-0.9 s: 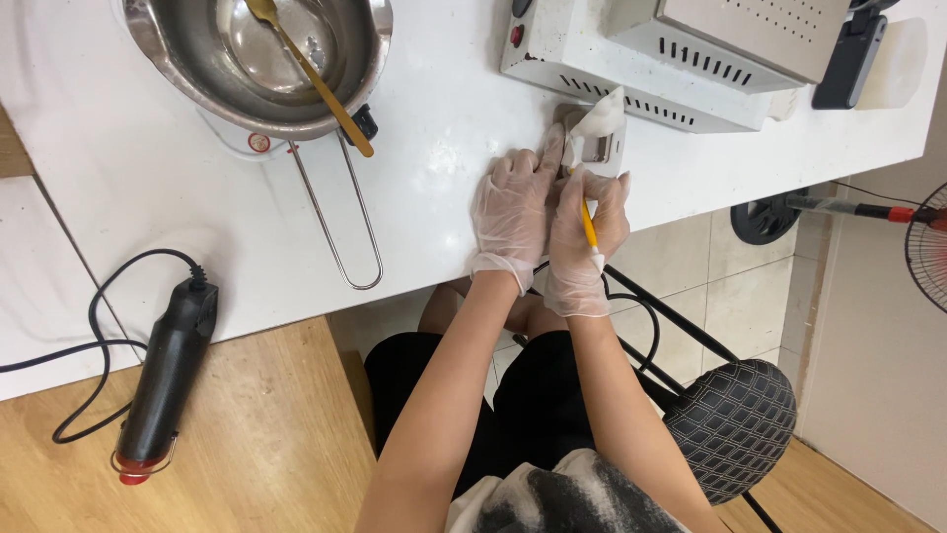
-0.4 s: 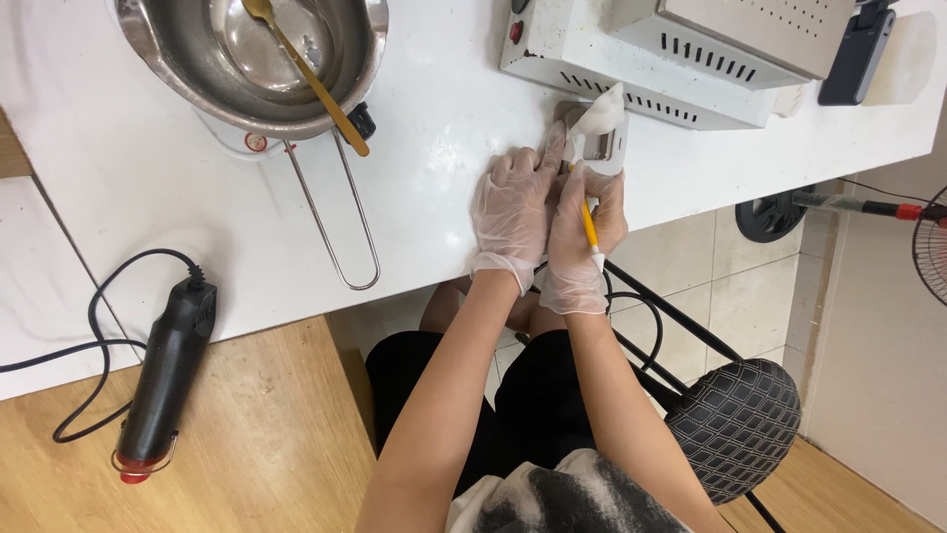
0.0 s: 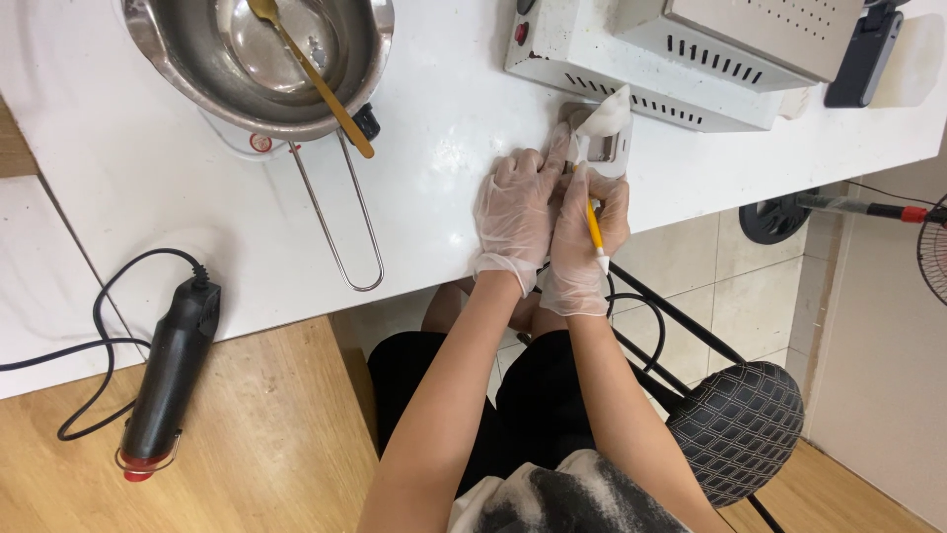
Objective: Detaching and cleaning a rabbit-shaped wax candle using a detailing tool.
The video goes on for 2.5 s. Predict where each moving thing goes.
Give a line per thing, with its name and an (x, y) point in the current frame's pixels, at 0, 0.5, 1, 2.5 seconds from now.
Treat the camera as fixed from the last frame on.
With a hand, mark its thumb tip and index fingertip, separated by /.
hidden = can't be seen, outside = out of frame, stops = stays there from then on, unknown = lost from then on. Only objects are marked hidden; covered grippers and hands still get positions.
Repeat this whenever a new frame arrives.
yellow detailing tool with white tip: (593, 227) (594, 243) (594, 284) (678, 234)
left hand: (555, 185)/(564, 126) (554, 201)/(559, 141) (481, 210)/(405, 97) (575, 202)/(535, 118)
right hand: (580, 175)/(580, 190) (576, 191)/(578, 200) (523, 188)/(551, 214) (682, 182)/(655, 180)

